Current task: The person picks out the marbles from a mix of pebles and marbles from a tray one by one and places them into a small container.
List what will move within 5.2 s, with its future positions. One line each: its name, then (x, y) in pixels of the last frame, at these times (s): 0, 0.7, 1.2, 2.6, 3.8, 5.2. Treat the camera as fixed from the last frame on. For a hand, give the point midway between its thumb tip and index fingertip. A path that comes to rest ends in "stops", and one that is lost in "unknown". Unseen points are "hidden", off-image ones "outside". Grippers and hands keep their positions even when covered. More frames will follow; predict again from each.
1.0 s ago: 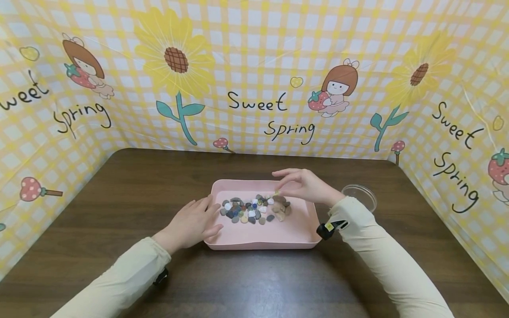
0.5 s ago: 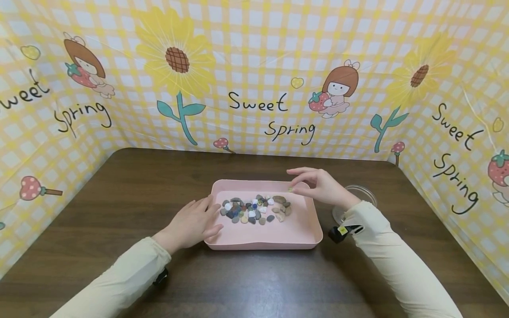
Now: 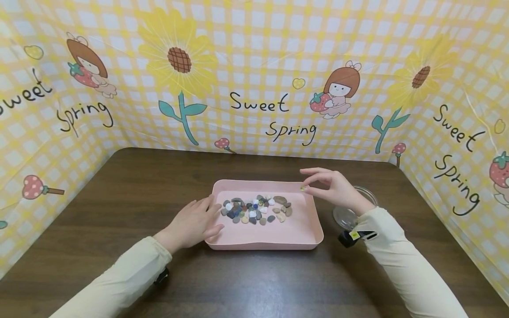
yellow-green glass marble: (303, 188) (322, 187) (343, 190) (365, 194) (339, 219) (339, 219)
right hand: (295, 189) (314, 188) (334, 191) (356, 191) (305, 179) (260, 192)

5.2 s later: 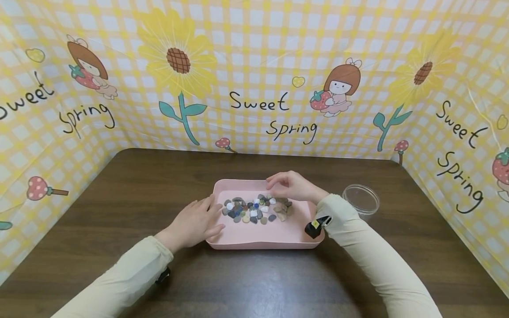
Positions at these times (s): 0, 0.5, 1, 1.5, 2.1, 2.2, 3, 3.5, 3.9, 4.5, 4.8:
clear dark-swirled glass marble: (267, 201) (267, 201) (267, 202) (266, 200) (267, 194) (269, 192) (280, 187) (290, 186) (301, 185) (316, 184) (326, 183)
right hand: (261, 191) (259, 198) (260, 204) (259, 201) (260, 192) (261, 191) (272, 186) (282, 186) (291, 186) (307, 185) (317, 184)

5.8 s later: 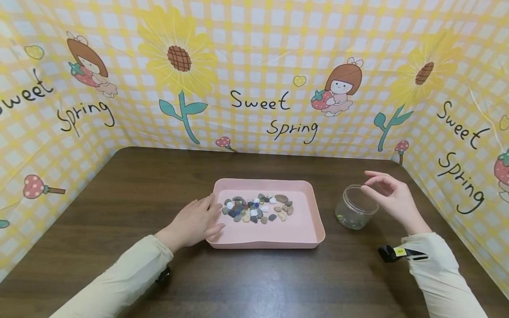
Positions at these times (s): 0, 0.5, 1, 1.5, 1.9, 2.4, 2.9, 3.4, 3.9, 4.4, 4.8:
right hand: (354, 186) (355, 190) (356, 191) (352, 183) (329, 176) (293, 177) (271, 180) (257, 189) (254, 195) (253, 200) (253, 202)

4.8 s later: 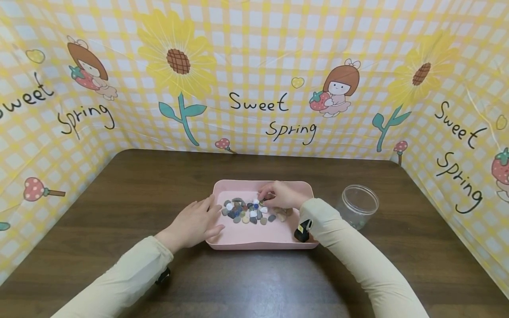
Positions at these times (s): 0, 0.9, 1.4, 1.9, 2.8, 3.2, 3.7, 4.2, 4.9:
clear green-swirled glass marble: (261, 203) (260, 198) (264, 192) (271, 188) (283, 186) (293, 185) (310, 184) (327, 184) (354, 184)
right hand: (252, 203) (254, 196) (257, 189) (264, 186) (276, 186) (285, 186) (301, 184) (318, 184) (345, 184)

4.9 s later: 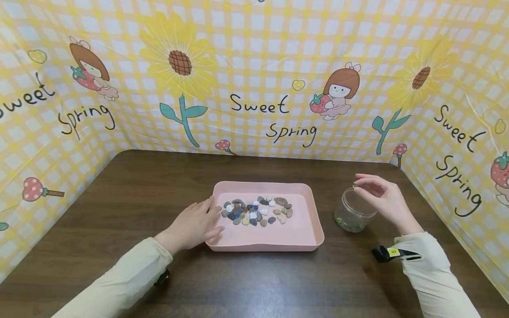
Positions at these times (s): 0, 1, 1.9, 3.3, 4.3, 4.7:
clear green-swirled glass marble: (354, 186) (363, 192) hidden hidden hidden hidden
right hand: (345, 187) (351, 192) (341, 181) (260, 186) (247, 203) (247, 207)

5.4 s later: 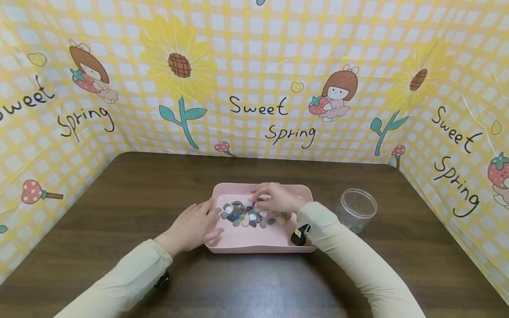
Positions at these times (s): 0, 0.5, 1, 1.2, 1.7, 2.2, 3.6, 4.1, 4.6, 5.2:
blue glass marble: (254, 205) (256, 197) (263, 194) (265, 193) (273, 191) (284, 189) (331, 189) (346, 193) (352, 199) (355, 204)
right hand: (245, 203) (247, 196) (254, 193) (256, 192) (265, 191) (276, 189) (322, 190) (336, 194) (342, 199) (344, 204)

